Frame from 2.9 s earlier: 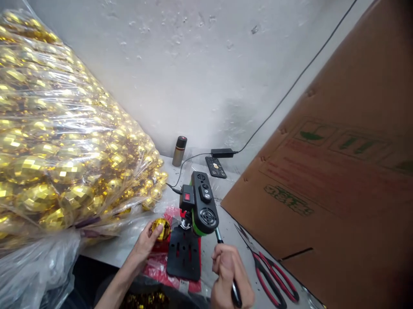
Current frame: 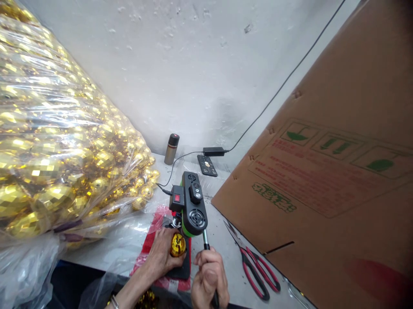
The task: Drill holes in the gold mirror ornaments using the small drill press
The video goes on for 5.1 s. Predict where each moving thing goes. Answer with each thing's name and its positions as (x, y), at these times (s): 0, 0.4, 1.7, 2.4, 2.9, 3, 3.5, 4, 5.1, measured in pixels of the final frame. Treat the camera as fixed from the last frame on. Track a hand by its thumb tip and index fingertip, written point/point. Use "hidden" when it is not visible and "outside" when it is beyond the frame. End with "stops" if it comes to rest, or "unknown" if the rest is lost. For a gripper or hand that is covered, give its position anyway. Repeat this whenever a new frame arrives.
gold mirror ball ornament: hidden hidden (144, 219) (171, 242) (176, 245) stops
drill press lever with black grip: (209, 262) (200, 259) (211, 259) (221, 261) (217, 262) (213, 262) (210, 262) (209, 261) (219, 259)
left hand: (179, 253)/(180, 236) (181, 253)/(180, 238) (150, 219)/(146, 209) (173, 251)/(174, 231) (180, 253)/(179, 237) (180, 253)/(179, 237) (180, 254)/(178, 239) (178, 255)/(179, 238) (177, 258)/(178, 237)
right hand: (210, 268)/(195, 278) (200, 270)/(188, 277) (214, 253)/(200, 275) (217, 246)/(204, 264) (212, 254)/(202, 273) (211, 258)/(200, 276) (212, 267)/(196, 278) (208, 267)/(196, 280) (216, 251)/(204, 264)

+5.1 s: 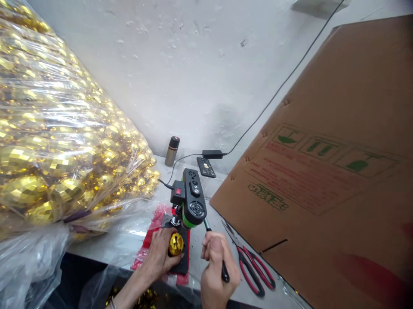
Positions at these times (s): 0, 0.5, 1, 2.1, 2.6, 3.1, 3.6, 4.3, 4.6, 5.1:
drill press lever with black grip: (216, 248) (211, 249) (208, 251) (210, 254) (211, 254) (212, 254) (214, 251) (210, 250) stops
left hand: (176, 255)/(177, 234) (138, 209)/(145, 200) (150, 193)/(151, 183) (175, 251)/(172, 231) (177, 253)/(178, 234) (172, 240)/(169, 225) (174, 246)/(172, 230) (178, 249)/(177, 236) stops

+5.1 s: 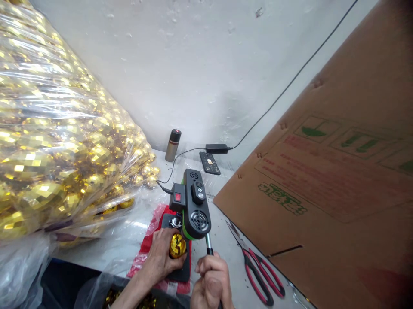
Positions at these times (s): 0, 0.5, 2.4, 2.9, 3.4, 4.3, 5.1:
gold mirror ball ornament: hidden hidden hidden (135, 197) (134, 217) (169, 242) (176, 247)
left hand: (177, 254)/(179, 238) (178, 254)/(180, 236) (134, 238)/(145, 226) (136, 203)/(141, 195) (139, 216)/(135, 208) (171, 253)/(173, 230) (179, 255)/(178, 237)

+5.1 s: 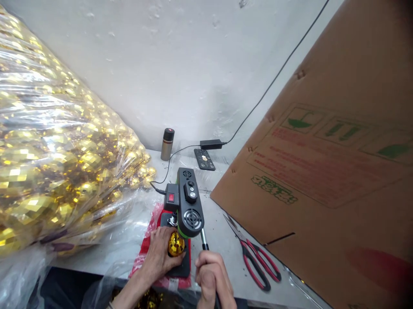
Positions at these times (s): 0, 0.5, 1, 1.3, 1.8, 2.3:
gold mirror ball ornament: (176, 245) (177, 245) (177, 244) (176, 243) (176, 241) (165, 254)
left hand: (179, 252)/(177, 235) (179, 252)/(177, 238) (178, 253)/(177, 238) (179, 253)/(178, 235) (180, 252)/(177, 233) (170, 263)/(166, 239)
right hand: (209, 266)/(193, 286) (209, 272)/(192, 281) (207, 270)/(192, 282) (206, 270)/(192, 281) (199, 270)/(187, 280) (209, 257)/(201, 276)

